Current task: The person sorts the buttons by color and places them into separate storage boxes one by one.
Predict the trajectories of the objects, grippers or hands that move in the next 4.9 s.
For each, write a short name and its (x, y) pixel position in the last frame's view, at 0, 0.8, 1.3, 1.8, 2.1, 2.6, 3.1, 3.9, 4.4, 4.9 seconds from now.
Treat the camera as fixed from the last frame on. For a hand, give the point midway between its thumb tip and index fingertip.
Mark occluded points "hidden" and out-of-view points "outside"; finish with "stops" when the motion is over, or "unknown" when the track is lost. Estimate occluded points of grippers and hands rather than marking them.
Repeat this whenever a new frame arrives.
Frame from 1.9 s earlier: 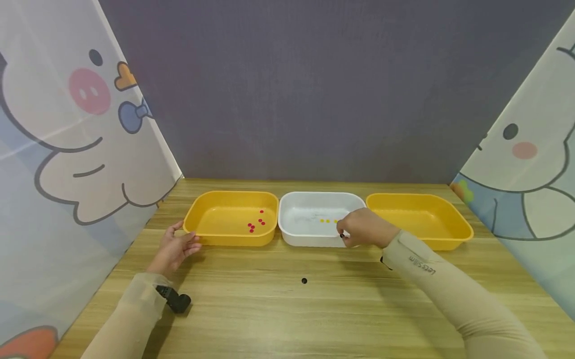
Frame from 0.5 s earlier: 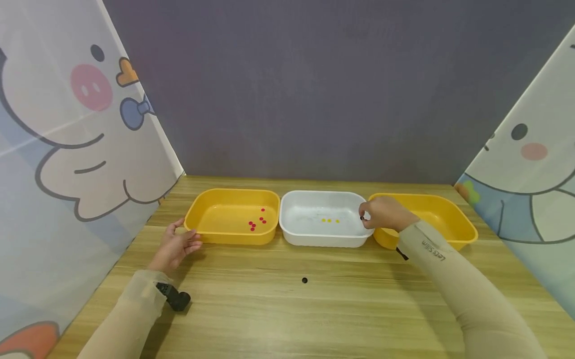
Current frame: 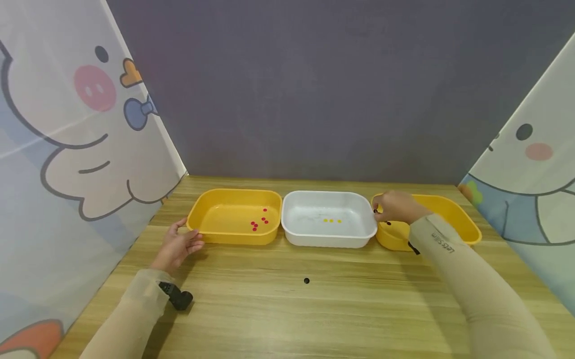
small black button: (376, 211) (395, 201) (394, 202) (399, 202) (393, 219) stops
right hand: (379, 216) (399, 205) (399, 207) (405, 207) (400, 205) (381, 204) (355, 216) (319, 262) (314, 282) (312, 285)

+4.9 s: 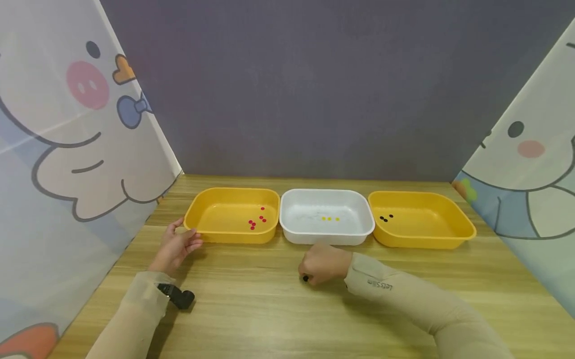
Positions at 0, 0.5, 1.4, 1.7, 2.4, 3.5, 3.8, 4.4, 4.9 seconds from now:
small black button: (305, 278) (305, 278) (305, 278) (305, 279) (308, 277) (318, 249) (327, 241) (349, 232) (365, 218)
right hand: (312, 283) (310, 285) (312, 283) (311, 282) (314, 282) (323, 254) (331, 247) (355, 235) (371, 223)

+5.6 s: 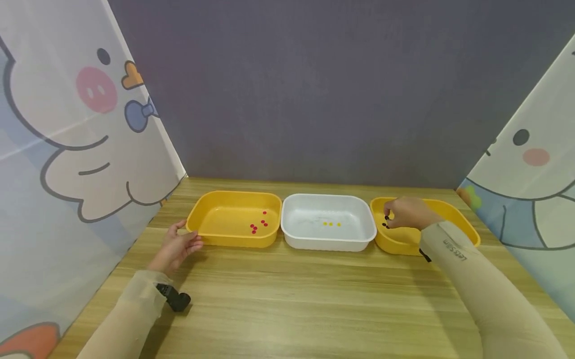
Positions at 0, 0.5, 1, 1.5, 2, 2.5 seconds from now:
small black button: (387, 217) (396, 211) (403, 209) (406, 209) (401, 225) (401, 225)
left hand: (183, 228) (184, 229) (185, 228) (184, 228) (181, 229) (150, 211)
right hand: (392, 224) (401, 217) (411, 215) (418, 214) (414, 206) (447, 195)

